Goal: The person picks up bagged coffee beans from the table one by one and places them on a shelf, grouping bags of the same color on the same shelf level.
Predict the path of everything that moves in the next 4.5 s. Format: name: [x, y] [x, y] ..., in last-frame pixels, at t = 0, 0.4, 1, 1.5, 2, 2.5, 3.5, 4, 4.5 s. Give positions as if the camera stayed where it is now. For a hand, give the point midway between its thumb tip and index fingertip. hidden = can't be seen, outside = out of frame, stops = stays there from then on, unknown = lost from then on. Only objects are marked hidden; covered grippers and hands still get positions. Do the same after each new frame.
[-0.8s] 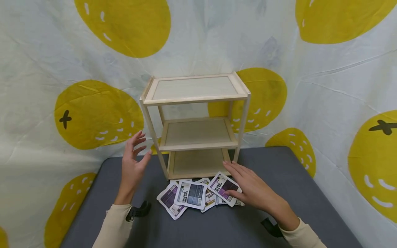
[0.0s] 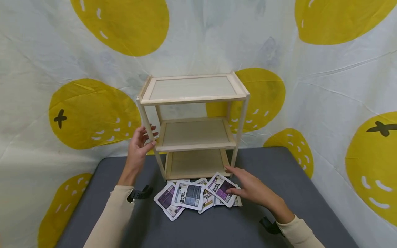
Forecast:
right hand: [230, 180] [230, 181] [229, 181] [229, 185] [228, 189] [226, 189] [227, 185] stops

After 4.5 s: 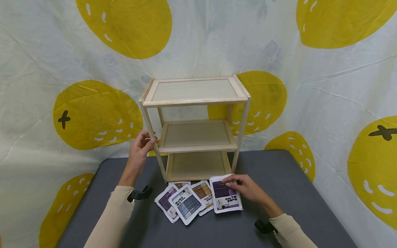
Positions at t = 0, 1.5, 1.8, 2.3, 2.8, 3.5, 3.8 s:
purple and white coffee bag: [225, 193] [220, 184] [219, 179] [221, 170] [224, 157] [224, 137] [224, 125]
right hand: [229, 185] [225, 180] [226, 175] [229, 165] [234, 153] [235, 132] [235, 121]

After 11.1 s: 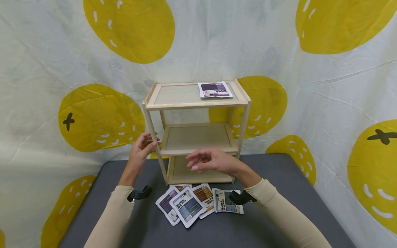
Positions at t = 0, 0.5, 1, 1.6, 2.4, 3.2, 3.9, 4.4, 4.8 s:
purple and white coffee bag: [171, 205] [171, 205] [171, 205] [171, 205] [171, 205] [172, 204] [173, 200] [176, 191] [178, 185]
blue and white coffee bag: [188, 207] [188, 207] [188, 207] [188, 207] [188, 207] [192, 215] [193, 218] [195, 220] [196, 221]
right hand: [194, 165] [187, 174] [180, 182] [174, 189] [172, 197] [178, 196] [176, 190] [179, 188] [183, 182]

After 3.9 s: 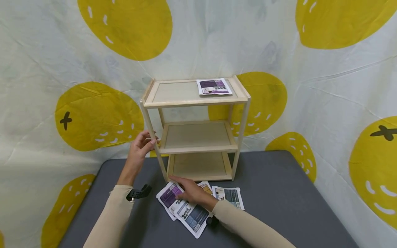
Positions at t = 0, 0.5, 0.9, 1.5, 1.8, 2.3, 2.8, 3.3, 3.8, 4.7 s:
purple and white coffee bag: [172, 198] [175, 190] [178, 184] [178, 184] [181, 188] [183, 190] [185, 187] [188, 184] [193, 181] [197, 166]
blue and white coffee bag: [193, 217] [195, 218] [196, 220] [198, 222] [198, 223] stops
right hand: [175, 188] [179, 186] [183, 180] [184, 180] [186, 183] [188, 189] [190, 182] [194, 178] [200, 175] [206, 159]

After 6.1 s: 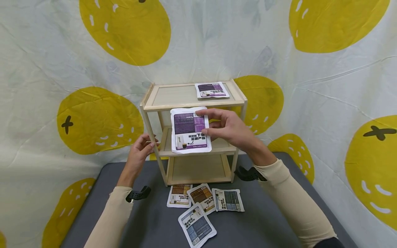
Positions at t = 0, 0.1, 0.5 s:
purple and white coffee bag: [190, 130] [191, 128] [192, 116]
right hand: [203, 123] [203, 120] [205, 109]

